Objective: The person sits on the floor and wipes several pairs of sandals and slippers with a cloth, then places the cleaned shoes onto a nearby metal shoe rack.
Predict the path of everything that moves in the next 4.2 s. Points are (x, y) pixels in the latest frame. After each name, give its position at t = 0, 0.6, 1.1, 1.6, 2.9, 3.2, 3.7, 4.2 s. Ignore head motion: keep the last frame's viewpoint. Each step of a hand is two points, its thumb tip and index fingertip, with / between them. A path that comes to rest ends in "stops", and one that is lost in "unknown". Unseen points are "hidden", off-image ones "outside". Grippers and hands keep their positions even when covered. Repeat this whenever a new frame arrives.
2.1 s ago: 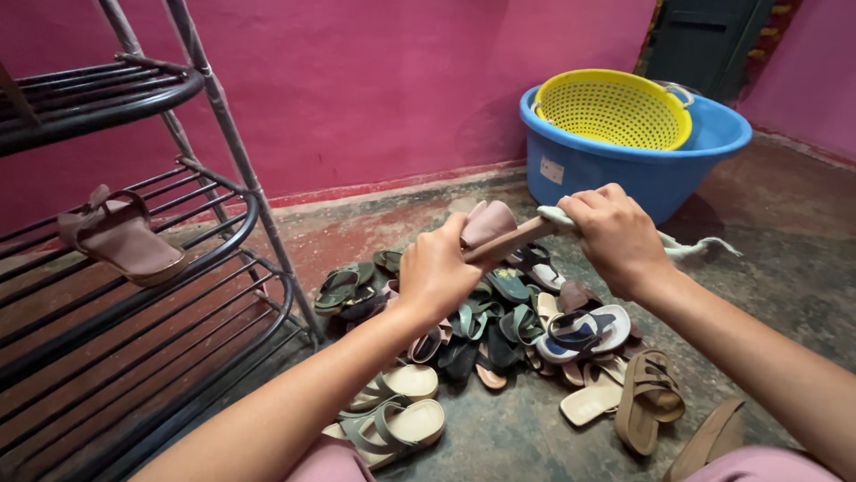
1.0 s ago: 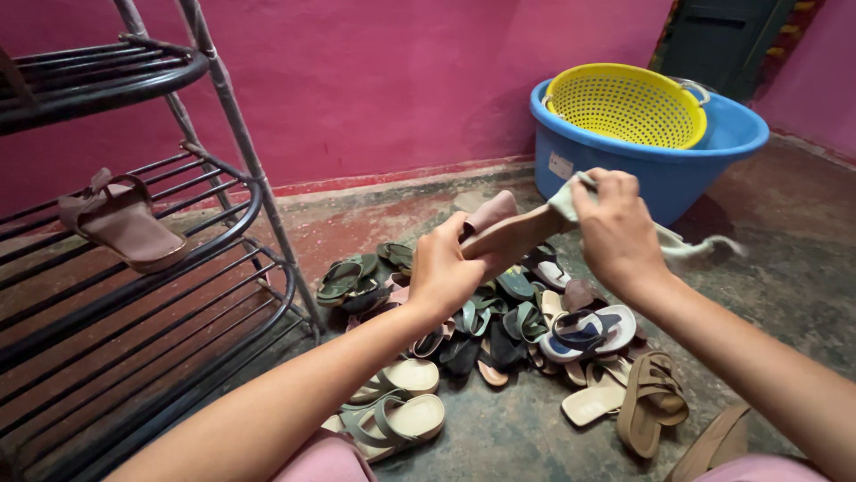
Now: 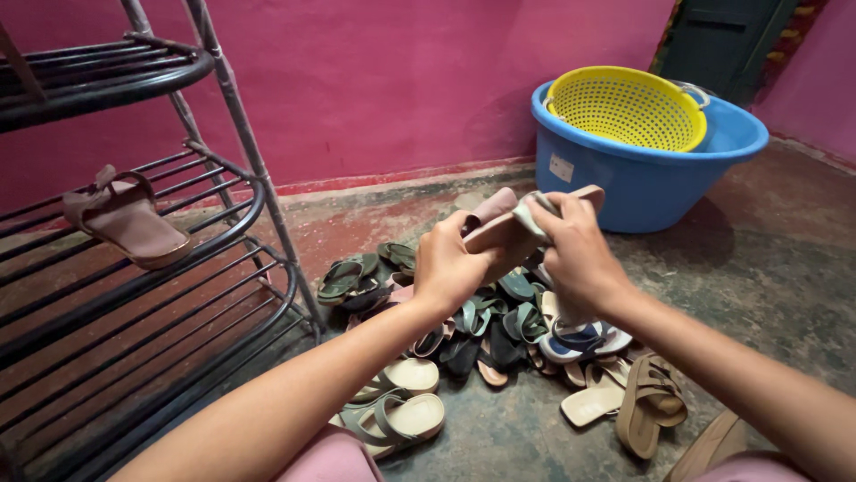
dusty pink slide sandal with bow: (515, 228) (513, 236) (502, 275) (482, 248) (461, 263) (453, 262) (462, 268) (462, 270)
pale green wiping cloth: (548, 234) (513, 236) (514, 229) (505, 248) (604, 243) (595, 241) (611, 252) (602, 258)
left hand: (500, 250)/(479, 228) (500, 249)/(480, 221) (490, 243)/(488, 224) (484, 218)/(480, 217) (489, 224)/(501, 221) (461, 224)/(472, 226) (475, 221)/(485, 234) (466, 223)/(473, 244)
right hand: (553, 239)/(522, 201) (526, 248)/(498, 202) (528, 238)/(500, 200) (488, 266)/(496, 201) (547, 246)/(520, 212) (538, 259)/(506, 242) (547, 255)/(516, 229) (553, 272)/(504, 255)

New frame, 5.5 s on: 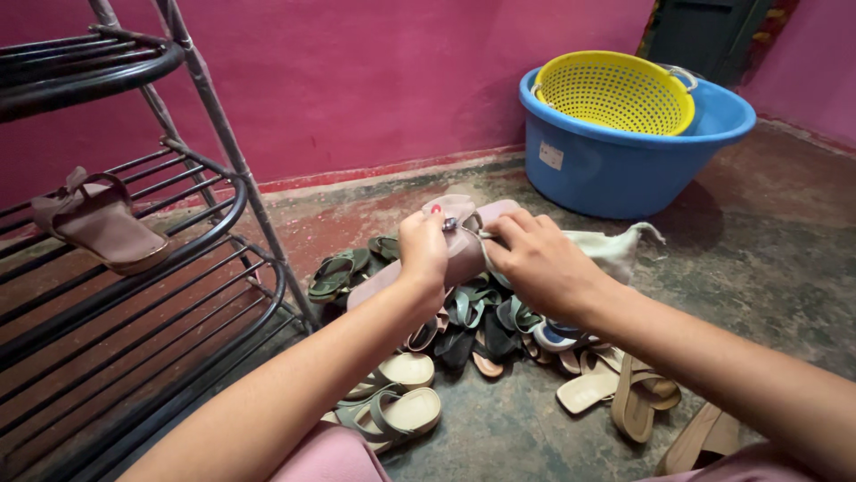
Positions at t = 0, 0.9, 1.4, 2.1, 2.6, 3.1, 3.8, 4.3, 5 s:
dusty pink slide sandal with bow: (448, 257) (462, 248) (445, 224) (445, 226) (449, 232) (454, 265) (472, 260) (458, 274) (474, 276)
pale green wiping cloth: (582, 250) (594, 224) (547, 217) (599, 215) (606, 218) (598, 228) (588, 223) (572, 245) (594, 246)
left hand: (439, 210)/(458, 209) (464, 202)/(474, 205) (506, 232)/(518, 218) (512, 229)/(513, 227) (501, 238)/(519, 220) (498, 221)/(510, 218) (467, 201)/(487, 210) (466, 216)/(483, 224) (492, 218)/(513, 230)
right hand: (512, 262)/(488, 246) (577, 212)/(541, 191) (532, 212)/(500, 182) (520, 233)/(487, 199) (522, 228)/(492, 198) (524, 227)/(492, 188) (517, 218)/(489, 196) (497, 249)/(471, 213) (491, 238)/(496, 227)

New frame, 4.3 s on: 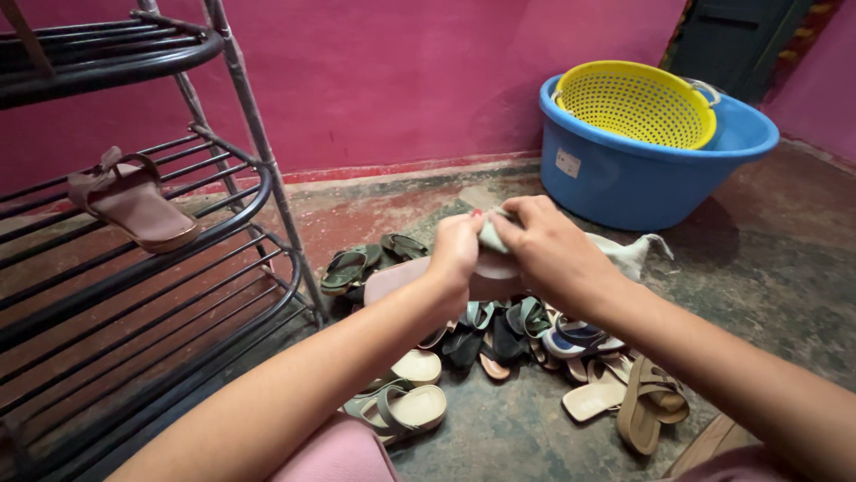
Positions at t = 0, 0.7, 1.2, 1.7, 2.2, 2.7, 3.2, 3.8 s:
dusty pink slide sandal with bow: (471, 272) (487, 275) (474, 235) (469, 242) (473, 243) (476, 236) (462, 226) (472, 234)
pale green wiping cloth: (588, 249) (609, 252) (563, 262) (586, 274) (571, 247) (576, 240) (535, 278) (566, 270)
left hand: (483, 216)/(499, 224) (508, 219)/(528, 232) (471, 206)/(479, 194) (476, 223)/(482, 208) (477, 205)/(491, 207) (470, 195)/(482, 195) (479, 217)/(463, 199) (482, 203)/(490, 202)
right hand: (513, 249)/(490, 212) (507, 238)/(512, 227) (530, 260)/(494, 223) (512, 271)/(488, 261) (509, 244)/(486, 212) (514, 227)/(492, 198) (512, 254)/(481, 234) (505, 261)/(487, 234)

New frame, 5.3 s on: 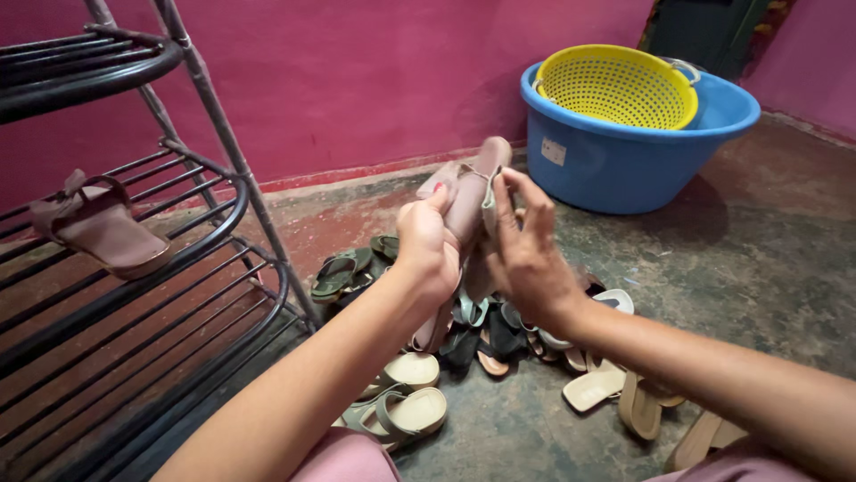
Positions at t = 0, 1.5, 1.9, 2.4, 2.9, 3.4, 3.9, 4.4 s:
dusty pink slide sandal with bow: (461, 228) (504, 267) (481, 256) (509, 243) (511, 258) (542, 282) (539, 287) (534, 281)
pale green wiping cloth: (490, 248) (538, 221) (563, 274) (580, 278) (574, 268) (570, 190) (620, 213) (634, 210)
left hand: (440, 184)/(458, 165) (433, 215)/(481, 203) (413, 206)/(462, 190) (447, 205)/(493, 190) (450, 198)/(500, 188) (527, 202)/(577, 213) (536, 209)/(592, 234) (524, 194)/(580, 217)
right hand: (494, 248)/(501, 177) (521, 223)/(510, 220) (560, 242)/(519, 209) (532, 273)/(522, 251) (567, 253)/(542, 236) (579, 215)/(560, 191) (582, 229)/(554, 205) (592, 218)/(567, 204)

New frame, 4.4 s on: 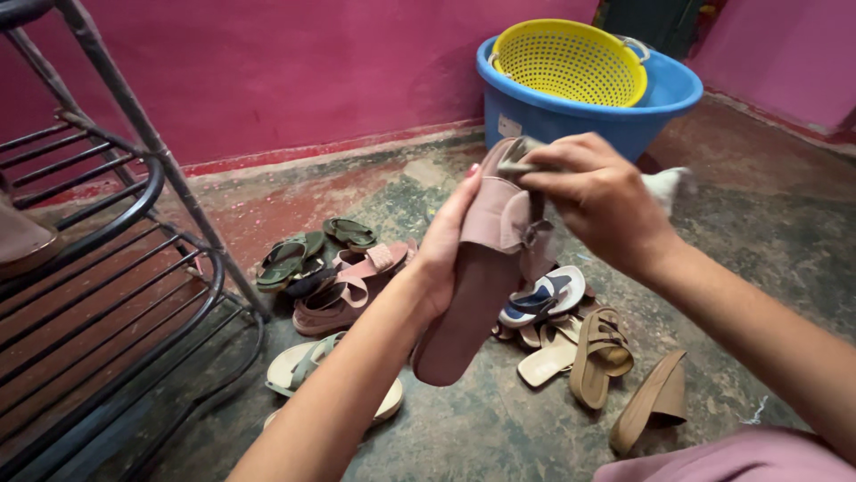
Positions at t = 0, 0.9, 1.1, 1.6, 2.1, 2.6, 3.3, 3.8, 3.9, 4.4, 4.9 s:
dusty pink slide sandal with bow: (484, 261) (482, 275) (484, 278) (493, 277) (476, 265) (445, 249) (450, 236) (473, 257) (469, 254) (485, 245) (462, 228)
pale green wiping cloth: (588, 181) (588, 245) (611, 220) (585, 179) (568, 229) (534, 178) (532, 241) (516, 267) (514, 264) (530, 249) (492, 239)
left hand: (472, 165)/(532, 190) (492, 197)/(534, 218) (501, 210)/(527, 230) (485, 180)/(545, 204) (458, 171)/(510, 201) (362, 181)/(427, 167) (364, 185)/(430, 152) (406, 201)/(469, 184) (395, 196)/(462, 177) (426, 193)/(483, 178) (422, 198)/(473, 200)
right hand: (545, 191)/(518, 176) (531, 231)/(512, 216) (534, 247)/(514, 234) (545, 200)/(522, 179) (532, 218)/(514, 200) (528, 189)/(511, 169) (456, 246)/(446, 227) (473, 237)/(469, 232) (470, 242)/(477, 242) (490, 217)/(472, 201) (487, 232)/(467, 206)

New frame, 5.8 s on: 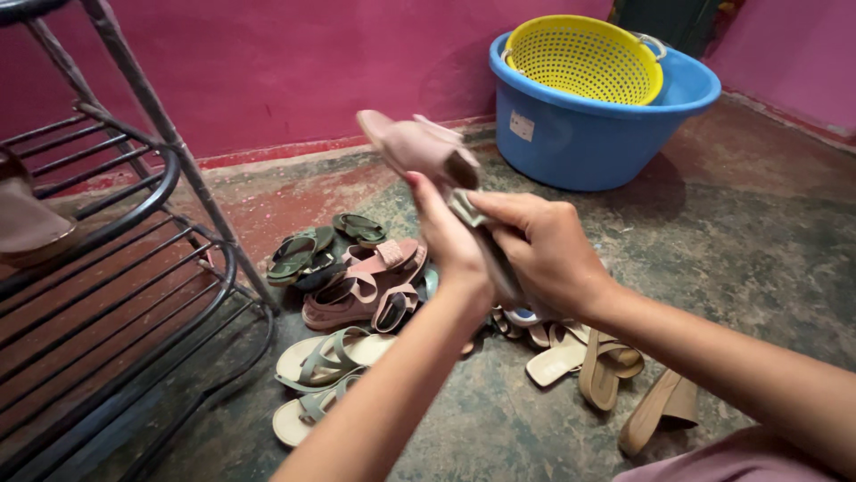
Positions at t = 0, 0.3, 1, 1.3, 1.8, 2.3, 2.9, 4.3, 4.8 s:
dusty pink slide sandal with bow: (448, 187) (472, 205) (431, 194) (462, 211) (386, 195) (395, 197) (471, 193) (386, 209) (417, 219)
pale green wiping cloth: (492, 234) (526, 242) (494, 230) (521, 220) (497, 250) (499, 260) (586, 224) (480, 228) (503, 212)
left hand: (405, 183)/(447, 166) (434, 189)/(475, 176) (376, 176)/(426, 148) (412, 187)/(468, 165) (330, 190)/(386, 165) (341, 190)/(398, 170) (445, 185)/(490, 183) (408, 190)/(417, 194) (409, 201)/(434, 199)
right hand: (491, 224)/(471, 190) (498, 218)/(477, 194) (500, 251)/(459, 235) (512, 212)/(484, 185) (507, 260)/(470, 234) (489, 253)/(461, 228) (487, 207)/(467, 181) (510, 262)/(452, 245) (512, 233)/(481, 202)

